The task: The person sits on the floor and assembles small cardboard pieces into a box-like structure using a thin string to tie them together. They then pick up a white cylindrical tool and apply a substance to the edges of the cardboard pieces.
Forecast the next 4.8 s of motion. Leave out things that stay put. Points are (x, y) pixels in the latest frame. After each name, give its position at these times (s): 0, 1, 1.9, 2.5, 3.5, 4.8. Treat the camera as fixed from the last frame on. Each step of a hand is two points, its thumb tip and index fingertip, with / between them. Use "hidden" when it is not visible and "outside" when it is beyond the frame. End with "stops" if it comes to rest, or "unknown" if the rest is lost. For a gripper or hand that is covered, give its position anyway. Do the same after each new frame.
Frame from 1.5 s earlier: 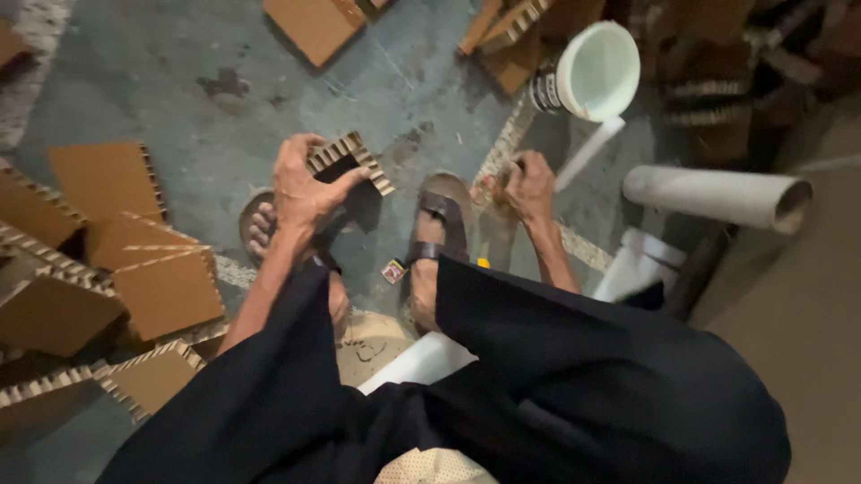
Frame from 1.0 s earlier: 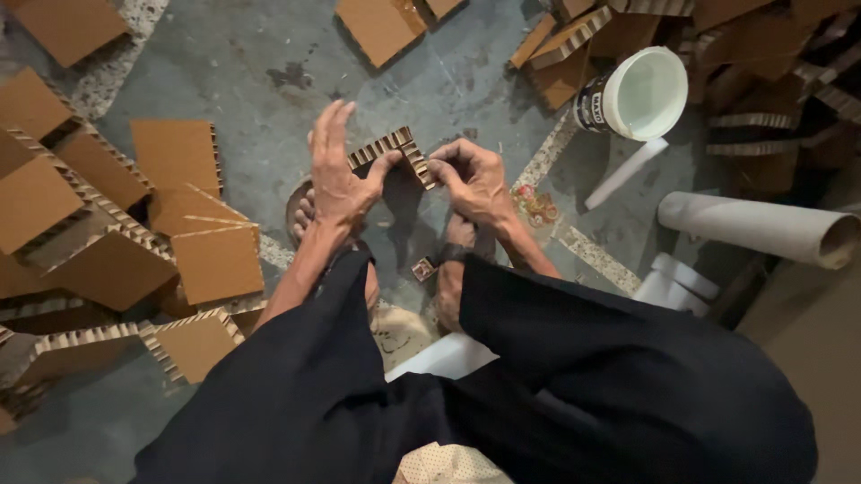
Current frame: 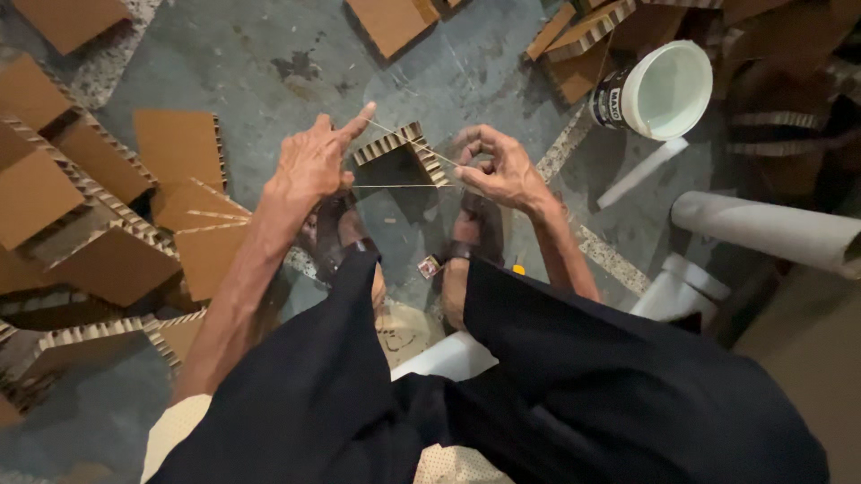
folded honeycomb cardboard piece: (402, 152) (429, 156) (429, 148) hidden hidden hidden
folded honeycomb cardboard piece: (398, 20) (398, 20) (398, 20) (398, 20) (418, 144) (418, 153)
yellow rubber band: (401, 168) (438, 162) (435, 136) hidden hidden hidden
left hand: (347, 178)/(370, 104) (405, 157)/(391, 145) (405, 164)/(389, 142) (415, 23)/outside (410, 143)/(393, 121) (424, 154)/(398, 134)
right hand: (465, 176)/(463, 142) (440, 181)/(443, 161) (450, 163)/(455, 162) (641, 45)/(623, 36) (424, 166)/(431, 127) (543, 187)/(547, 184)

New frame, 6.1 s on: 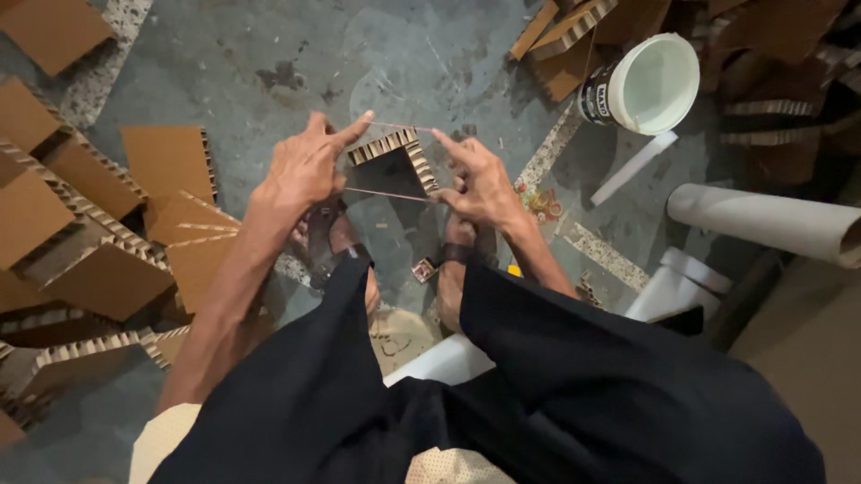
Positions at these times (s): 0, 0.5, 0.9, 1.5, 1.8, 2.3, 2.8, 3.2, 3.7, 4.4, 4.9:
folded honeycomb cardboard piece: (400, 156) (405, 139) (426, 146) (420, 144) (442, 131) hidden hidden hidden hidden hidden hidden
folded honeycomb cardboard piece: outside outside outside outside outside outside outside (409, 144) (405, 156) (399, 161) (398, 162)
pink rubber band: (393, 164) (406, 165) (425, 156) (422, 152) (444, 118) hidden hidden hidden hidden hidden hidden
left hand: (336, 175)/(367, 116) (377, 152)/(357, 142) (409, 165)/(391, 138) (399, 155)/(386, 131) (410, 152)/(373, 87) outside (383, 6)/outside (382, 153)/(382, 129) (412, 163)/(385, 142) stops
right hand: (441, 198)/(437, 134) (430, 184)/(430, 142) (436, 161)/(440, 163) (430, 159)/(434, 153) (463, 133)/(467, 127) (593, 13)/outside (486, 14)/outside (425, 172)/(431, 143) (483, 166)/(478, 155) (550, 199)/(552, 191) (550, 201)/(545, 199)

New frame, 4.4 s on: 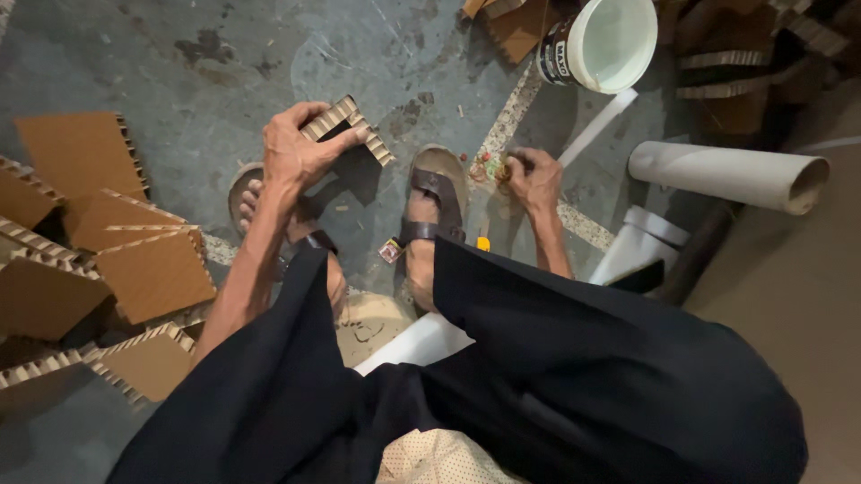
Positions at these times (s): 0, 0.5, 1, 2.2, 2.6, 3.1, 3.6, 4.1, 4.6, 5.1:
pale green rubber band: hidden hidden hidden hidden (392, 146) (381, 157) (376, 155) (371, 153) (341, 145) (373, 148)
left hand: (357, 134)/(326, 108) (359, 136)/(328, 112) (359, 137)/(328, 113) (355, 137)/(328, 115) (360, 139)/(303, 81) (364, 153)/(366, 147) (351, 145)/(354, 143) (342, 159)/(348, 150) (286, 172)/(293, 101) (344, 144)/(329, 136)
right hand: (513, 159)/(514, 151) (514, 162)/(508, 159) (516, 167)/(513, 167) (474, 133)/(472, 134) (406, 146)/(405, 127) (404, 152)/(405, 138) (483, 155)/(485, 143) (405, 142)/(405, 131) (392, 182)/(374, 96) (383, 163)/(391, 142)

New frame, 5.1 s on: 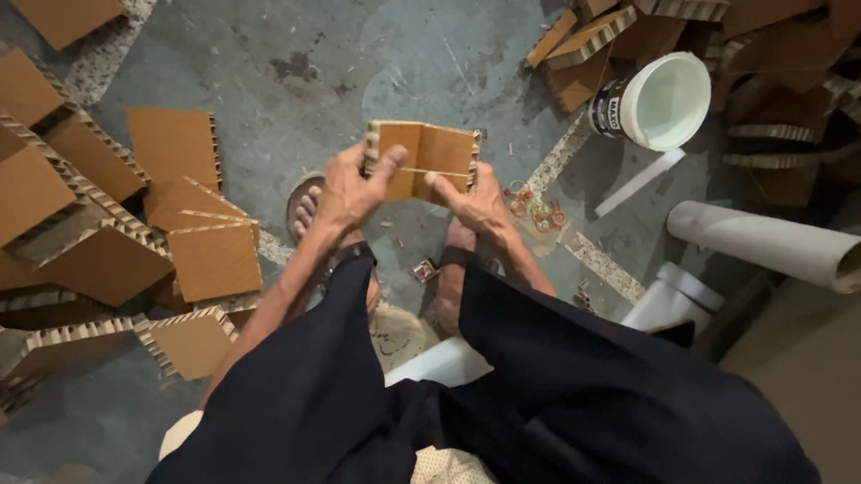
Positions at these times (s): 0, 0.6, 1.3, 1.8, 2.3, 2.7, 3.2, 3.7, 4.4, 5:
folded honeycomb cardboard piece: (422, 161) (435, 135) hidden hidden hidden hidden hidden hidden hidden hidden
folded honeycomb cardboard piece: (70, 17) (70, 17) (70, 17) outside (395, 110) (412, 136) (418, 142) (412, 145) (409, 151) (409, 151)
pale green rubber band: (428, 171) (449, 126) hidden hidden hidden hidden hidden hidden hidden hidden
yellow rubber band: hidden hidden hidden hidden hidden hidden hidden (507, 186) (482, 175) (403, 158)
left hand: (405, 163)/(391, 154) (322, 163)/(278, 136) (206, 80)/(79, 42) outside (337, 133)/(341, 114) (382, 146)/(387, 120) (421, 156)/(395, 122) (419, 161)/(391, 127) (418, 159)/(387, 97) (346, 156)/(371, 110)
right hand: (433, 186)/(442, 168) (449, 150)/(455, 138) (572, 92)/(564, 82) (500, 156)/(495, 147) (447, 136)/(445, 105) (417, 169)/(429, 144) (452, 137)/(425, 120) (520, 182)/(523, 178) (496, 172)/(498, 173) (470, 186)/(463, 164)

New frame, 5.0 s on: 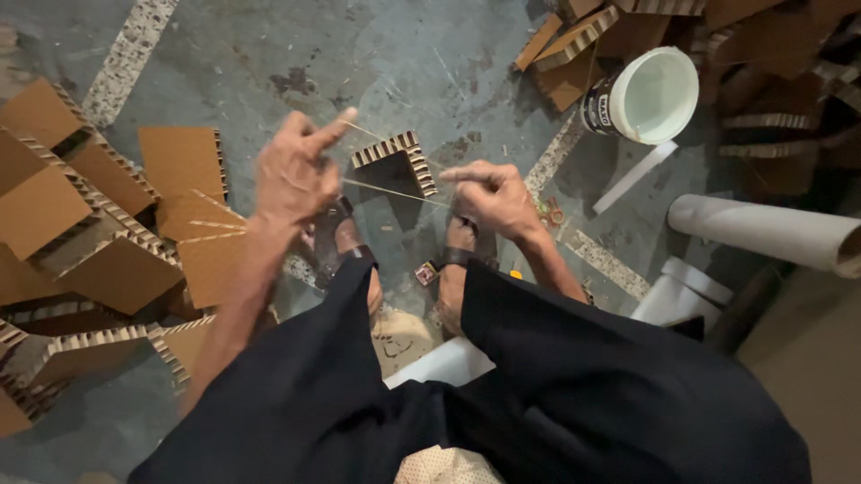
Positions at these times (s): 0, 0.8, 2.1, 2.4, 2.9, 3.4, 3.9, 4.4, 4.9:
folded honeycomb cardboard piece: (396, 161) (424, 156) (427, 160) (408, 153) (502, 107) hidden hidden hidden hidden
folded honeycomb cardboard piece: (40, 211) (40, 211) (40, 211) (40, 211) (40, 211) (99, 166) (356, 173) (413, 156) (403, 159)
white foam stick: (634, 177) (634, 177) (634, 177) (634, 177) (634, 177) (634, 177) (634, 177) (634, 177) (651, 185)
yellow rubber band: (391, 167) (430, 171) (430, 163) (409, 150) hidden hidden hidden hidden hidden
left hand: (337, 168)/(358, 122) (399, 160)/(385, 154) (401, 167)/(386, 144) (391, 163)/(373, 144) (165, 179)/(78, 172) (122, 173)/(14, 159) (330, 174)/(337, 122) (376, 163)/(378, 151) (367, 163)/(381, 151)
right hand: (458, 190)/(451, 169) (435, 183)/(437, 161) (438, 173)/(440, 162) (435, 168)/(441, 162) (534, 125)/(540, 124) (558, 125)/(554, 109) (452, 202)/(465, 132) (472, 179)/(468, 153) (667, 201)/(651, 195)

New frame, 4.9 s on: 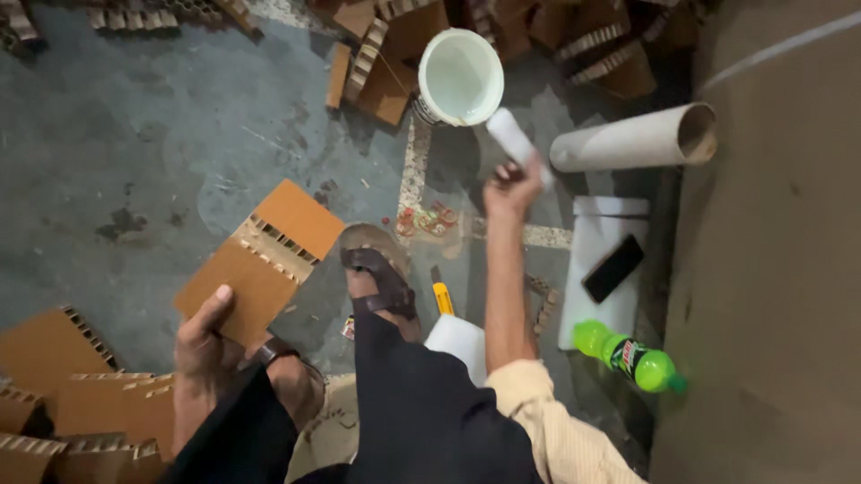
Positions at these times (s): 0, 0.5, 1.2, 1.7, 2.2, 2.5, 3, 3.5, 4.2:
folded honeycomb cardboard piece: (262, 261) (258, 256) (280, 211) (288, 216) (288, 238) (295, 257) (286, 253) (239, 233) (268, 241)
white foam stick: (519, 147) (467, 60) (517, 55) (496, 101) (357, 222) (300, 193) (314, 211) (355, 253) (233, 224)
left hand: (223, 289)/(239, 264) (207, 297)/(231, 265) (245, 259)/(256, 232) (272, 256)/(273, 222) (285, 284)/(284, 249) (296, 294)/(297, 264) (281, 298)/(277, 264) (237, 270)/(228, 235) (280, 262)/(274, 238)
right hand: (543, 153)/(528, 152) (450, 72)/(463, 61) (504, 62)/(513, 70) (491, 119)/(488, 107) (342, 229)/(342, 213) (297, 194)/(297, 174) (312, 217)/(312, 196) (340, 251)/(345, 233) (246, 204)/(245, 182)

